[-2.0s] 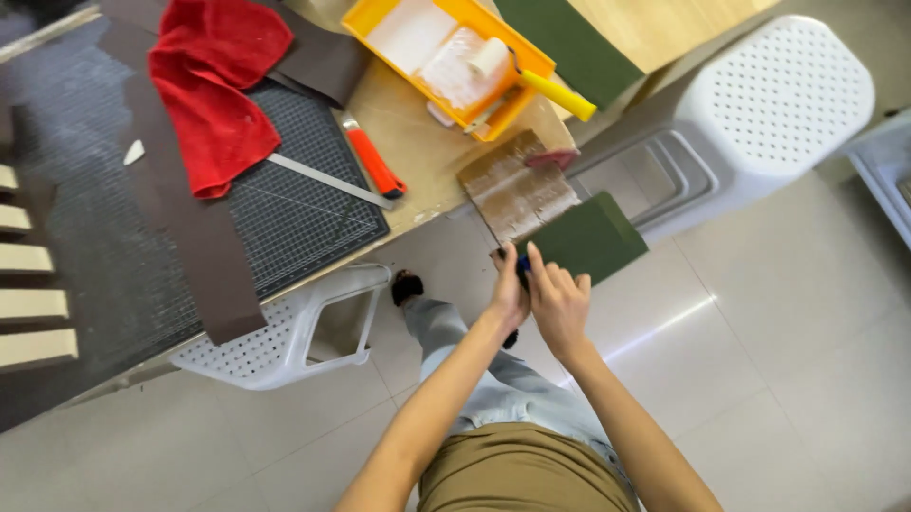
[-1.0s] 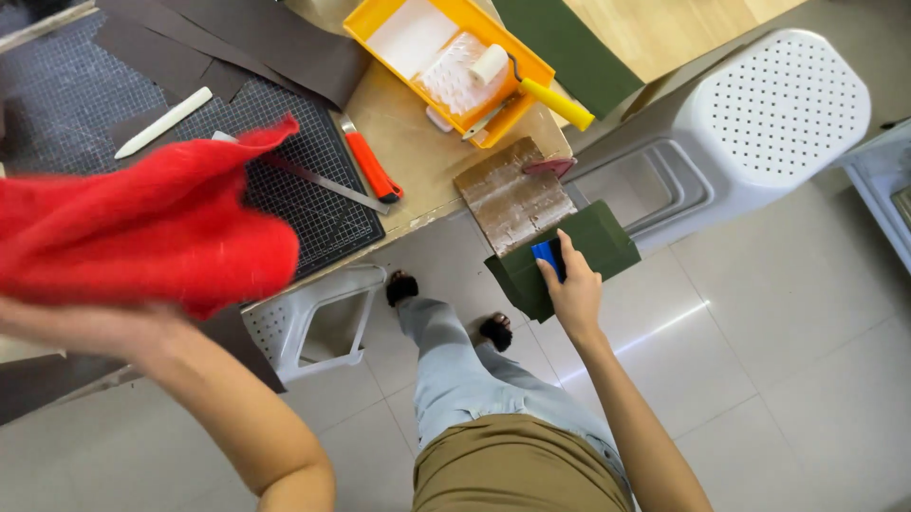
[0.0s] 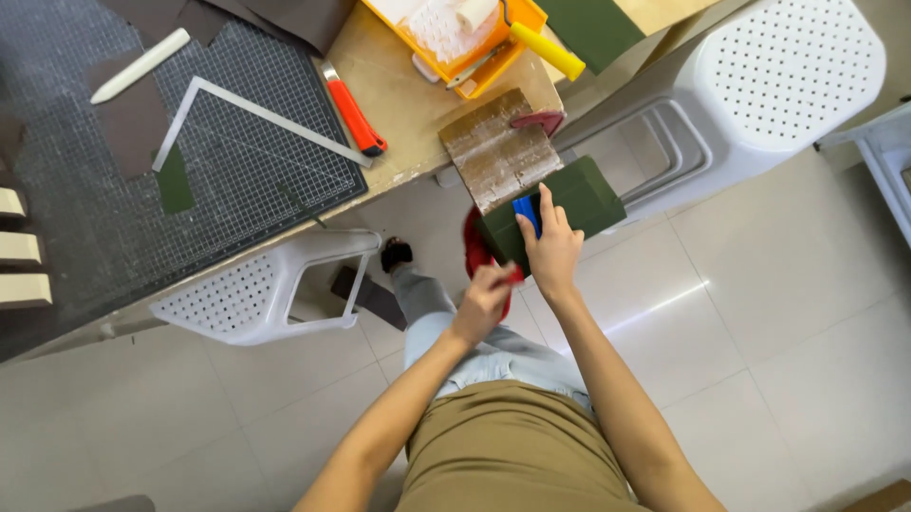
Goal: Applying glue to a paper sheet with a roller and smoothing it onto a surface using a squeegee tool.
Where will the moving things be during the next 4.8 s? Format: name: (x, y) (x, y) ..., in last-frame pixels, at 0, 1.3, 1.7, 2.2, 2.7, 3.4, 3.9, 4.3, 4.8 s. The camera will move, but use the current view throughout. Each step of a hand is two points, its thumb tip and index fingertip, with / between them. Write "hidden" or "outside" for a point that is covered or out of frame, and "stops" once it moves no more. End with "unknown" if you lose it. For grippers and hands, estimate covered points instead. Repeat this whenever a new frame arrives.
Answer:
green paper-covered box: (555, 210) (555, 210) (555, 210) (555, 210) (540, 221) (551, 220) (555, 218) (541, 234) (540, 233)
blue squeegee: (528, 212) (528, 209) (527, 211) (543, 199) (583, 189) (594, 208) (657, 220) (602, 211) (595, 189)
red cloth: (484, 259) (492, 286) (431, 252) (273, 157) stops
left hand: (511, 284)/(515, 287) (485, 250)/(488, 238) (410, 215)/(416, 211) (448, 190)/(419, 152) (492, 229)/(484, 229) (506, 225)/(488, 222) (586, 220)/(607, 199) (566, 233)/(583, 197) (567, 232)/(576, 187)
right hand: (519, 217)/(542, 186) (516, 214)/(545, 185) (516, 215)/(544, 186) (539, 212)/(557, 175) (577, 202)/(601, 169) (584, 220)/(615, 195) (640, 219)/(682, 202) (605, 214)/(602, 200) (598, 190)/(594, 179)

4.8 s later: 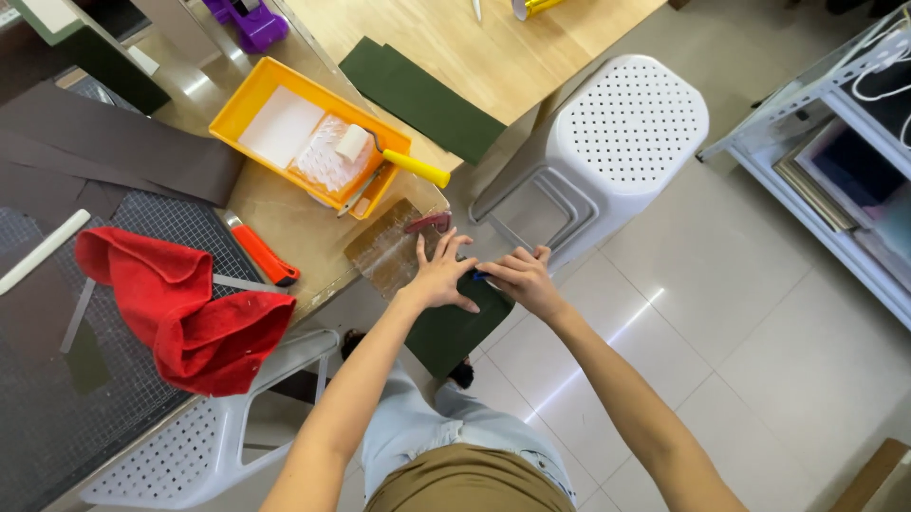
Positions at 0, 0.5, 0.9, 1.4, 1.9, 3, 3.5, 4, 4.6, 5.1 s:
green paper-covered box: (455, 319) (458, 317) (456, 317) (456, 319) (448, 313) (453, 311) (455, 308) (463, 299) stops
blue squeegee: (483, 276) (501, 267) (502, 267) (489, 285) (488, 269) (471, 310) (445, 300) (423, 337) (417, 348) (404, 339)
left hand: (478, 314)/(477, 269) (477, 312)/(479, 267) (476, 312)/(477, 270) (479, 312)/(477, 268) (431, 337)/(383, 288) (399, 311)/(400, 323) (382, 321)/(428, 303) (389, 325)/(431, 311) (391, 324)/(429, 311) (398, 314)/(400, 310)
right hand: (486, 276)/(479, 268) (490, 275)/(488, 259) (492, 273)/(496, 262) (489, 292)/(483, 266) (490, 279)/(493, 250) (476, 319)/(477, 294) (451, 307)/(449, 282) (426, 346)/(419, 324) (422, 356)/(408, 334) (410, 337)/(388, 330)

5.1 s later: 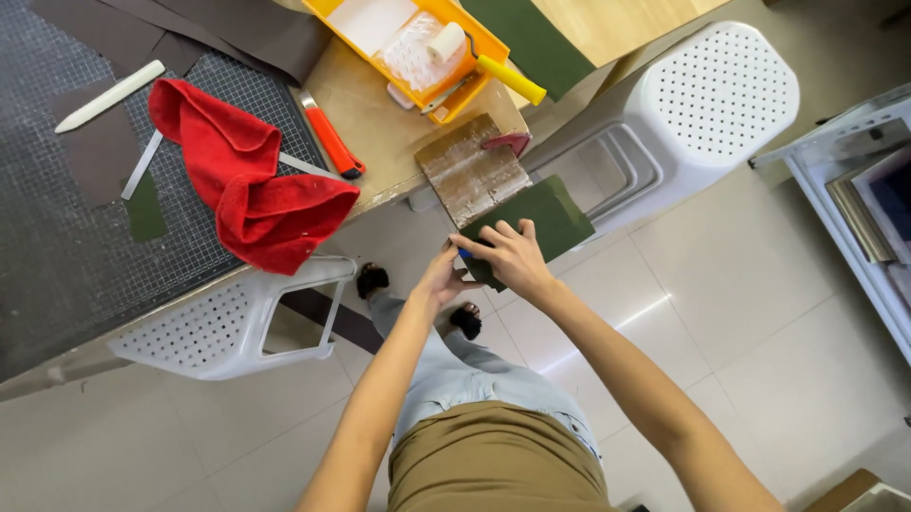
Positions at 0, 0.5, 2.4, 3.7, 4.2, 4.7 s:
green paper-covered box: (524, 230) (520, 234) (402, 188) (136, 211) (145, 205) (137, 214)
blue squeegee: (465, 253) (546, 230) (637, 205) (369, 103) stops
metal L-shaped ruler: (295, 162) (295, 162) (295, 162) (222, 126) (199, 140) (205, 165)
left hand: (463, 228)/(457, 231) (447, 220)/(455, 240) (355, 221)/(327, 203) (90, 251)/(47, 253) (153, 270)/(112, 283) (218, 214)/(214, 202)
right hand: (475, 250)/(456, 239) (541, 231)/(552, 202) (600, 209)/(655, 192) (288, 159)/(276, 138) (251, 204)/(234, 176) (260, 222)/(244, 198)

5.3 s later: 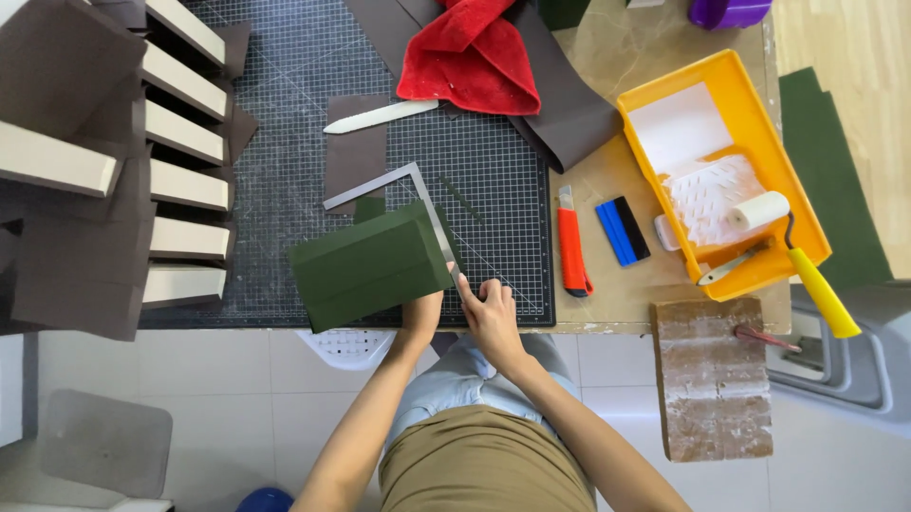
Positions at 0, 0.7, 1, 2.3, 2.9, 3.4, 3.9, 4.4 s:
green paper-covered box: (370, 266) (369, 264) (370, 265) (372, 265) (373, 248) (358, 237) (374, 309) (386, 304)
metal L-shaped ruler: (434, 220) (434, 227) (430, 225) (429, 260) (453, 272) (485, 200) (442, 281) (450, 262)
red utility knife: (572, 246) (551, 227) (451, 228) (544, 243) stops
left hand: (443, 258)/(444, 253) (440, 262)/(439, 254) (442, 265)/(441, 254) (434, 287)/(430, 268) (445, 238)/(435, 231) (409, 238)/(409, 210) (427, 258)/(432, 255) (431, 262)/(436, 260)
right hand: (465, 304)/(460, 277) (537, 240)/(561, 226) (455, 244)/(452, 213) (488, 277)/(496, 242) (484, 298)/(485, 276) (515, 286)/(522, 257) (487, 312)/(482, 291) (486, 327)/(476, 303)

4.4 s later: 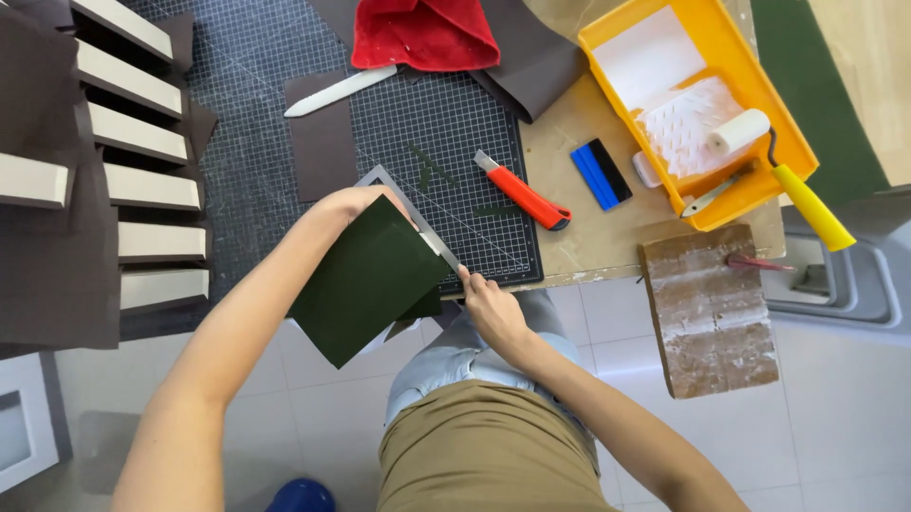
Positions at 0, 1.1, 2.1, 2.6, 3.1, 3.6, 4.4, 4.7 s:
green paper-covered box: (370, 282) (366, 295) (367, 284) (362, 284) (366, 276) (334, 290) (718, 439) (808, 451)
blue squeegee: (601, 174) (601, 174) (601, 174) (601, 174) (601, 174) (601, 174) (771, 410) (853, 511)
metal L-shaped ruler: (423, 228) (417, 219) (427, 230) (389, 187) (406, 155) (480, 166) stops
red utility knife: (525, 193) (442, 226) (512, 270) (543, 182) stops
left hand: (412, 234)/(417, 232) (392, 235)/(416, 220) (377, 219)/(394, 212) (345, 279)/(362, 243) (354, 272)/(362, 270) (305, 311)/(313, 303) outside (883, 505)/(897, 510)
right hand: (478, 294)/(464, 271) (452, 248)/(444, 217) (510, 282)/(490, 263) (445, 297)/(448, 254) (484, 245)/(482, 242) (554, 180)/(554, 168) (771, 413)/(759, 396) (846, 507)/(838, 496)

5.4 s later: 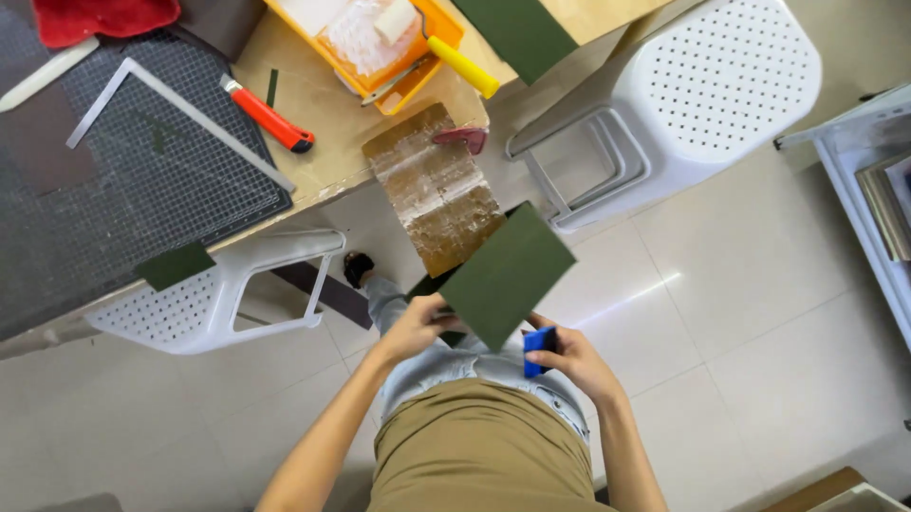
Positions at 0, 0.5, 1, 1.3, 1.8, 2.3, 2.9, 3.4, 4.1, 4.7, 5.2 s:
green paper-covered box: (501, 276) (460, 235) stops
blue squeegee: (538, 351) (473, 308) (535, 229) (498, 243) (506, 235) (475, 251) (469, 258) (494, 261) (528, 242) (439, 250) (424, 260)
left hand: (466, 324)/(477, 308) (379, 252)/(374, 250) (437, 258)/(428, 260) (435, 263)/(431, 263) (422, 245)/(428, 254) (432, 261)/(429, 259) (431, 261)/(428, 262) (431, 260)/(429, 258) (430, 262)/(427, 263) stops
right hand: (525, 357)/(522, 321) (460, 321)/(467, 314) (526, 237)/(546, 200) (506, 250)/(501, 226) (509, 244)/(518, 220) (483, 259)/(486, 236) (481, 266)/(484, 245) (486, 259)/(511, 256) (522, 242)/(545, 227) (445, 262)/(449, 235) (427, 269)/(436, 247)

